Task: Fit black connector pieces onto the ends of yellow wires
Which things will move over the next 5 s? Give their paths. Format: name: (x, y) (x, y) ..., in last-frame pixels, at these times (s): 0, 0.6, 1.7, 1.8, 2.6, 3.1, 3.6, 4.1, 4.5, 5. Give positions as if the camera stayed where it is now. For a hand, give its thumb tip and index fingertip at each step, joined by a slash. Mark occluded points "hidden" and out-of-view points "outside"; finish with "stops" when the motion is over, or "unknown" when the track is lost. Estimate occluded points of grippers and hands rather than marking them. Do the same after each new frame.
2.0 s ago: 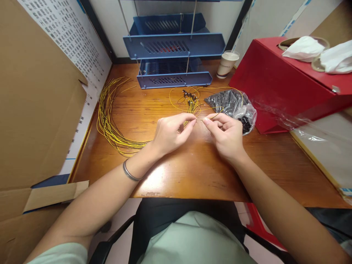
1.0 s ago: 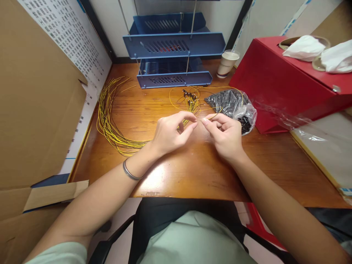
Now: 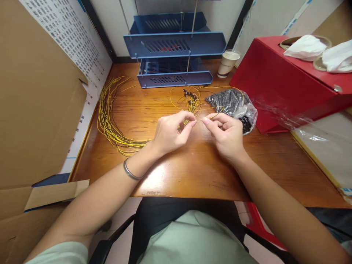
yellow and black wire: (218, 114) (218, 114) (216, 114) (216, 114) (217, 114) (216, 113) (213, 113) (207, 115) (202, 118) (205, 117)
left hand: (194, 123)/(194, 122) (192, 121)/(193, 120) (197, 125)/(195, 127) (197, 126)/(195, 127) (194, 118)/(191, 134) (197, 123)/(194, 132) (206, 91)/(191, 114) (206, 93)/(209, 94) (203, 93)/(204, 92) (242, 119)/(244, 119)
right hand: (201, 119)/(203, 123) (202, 119)/(204, 122) (199, 122)/(199, 125) (199, 122)/(199, 125) (200, 122)/(201, 125) (198, 123)/(199, 126) (196, 121)/(197, 127) (190, 126)/(190, 131) (186, 129)/(185, 133) unknown

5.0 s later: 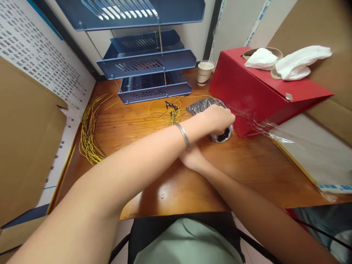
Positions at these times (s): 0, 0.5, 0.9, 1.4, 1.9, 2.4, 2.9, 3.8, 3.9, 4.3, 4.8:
yellow and black wire: (183, 130) (185, 129) (187, 127) (194, 123) (193, 123) (193, 125) (191, 126) stops
small black connector piece: hidden hidden (179, 116) (168, 128) (168, 130) (169, 131) (170, 133) stops
left hand: (220, 127)/(224, 126) (224, 118)/(227, 118) (180, 120)/(180, 113) (167, 130)/(171, 126) (169, 128)/(171, 131) (172, 134)/(173, 131) (175, 136)/(175, 132) stops

